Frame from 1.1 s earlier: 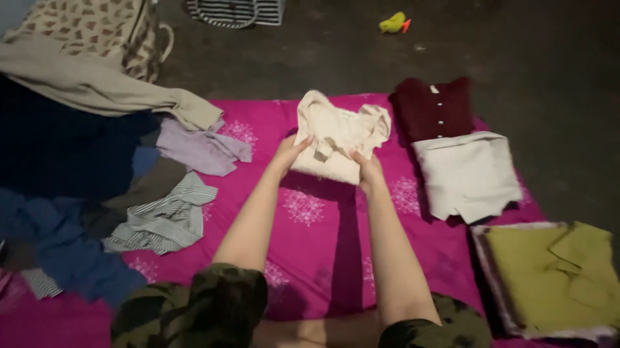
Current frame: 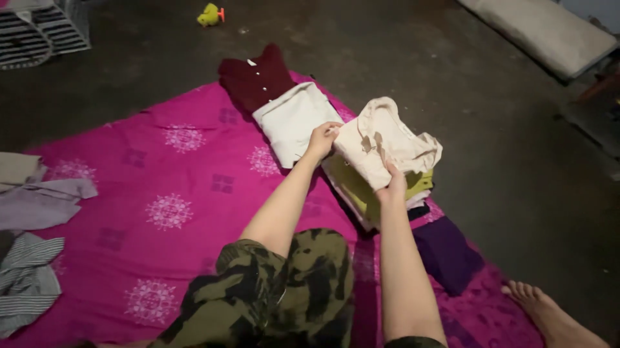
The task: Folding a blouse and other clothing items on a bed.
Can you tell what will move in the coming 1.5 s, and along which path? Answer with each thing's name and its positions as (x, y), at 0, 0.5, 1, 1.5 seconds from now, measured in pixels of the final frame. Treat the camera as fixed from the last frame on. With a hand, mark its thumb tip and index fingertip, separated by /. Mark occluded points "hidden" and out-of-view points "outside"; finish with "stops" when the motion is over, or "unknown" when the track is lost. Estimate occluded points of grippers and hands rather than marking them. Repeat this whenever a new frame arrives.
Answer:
folded cream blouse: (386, 143) (385, 166) (377, 168) (370, 178)
left hand: (338, 130)/(341, 125) (347, 142)/(346, 135) (378, 170)/(381, 146) (376, 177)/(377, 157)
right hand: (386, 160)/(381, 152) (403, 186)/(406, 204) (378, 169)/(396, 152) (376, 177)/(387, 162)

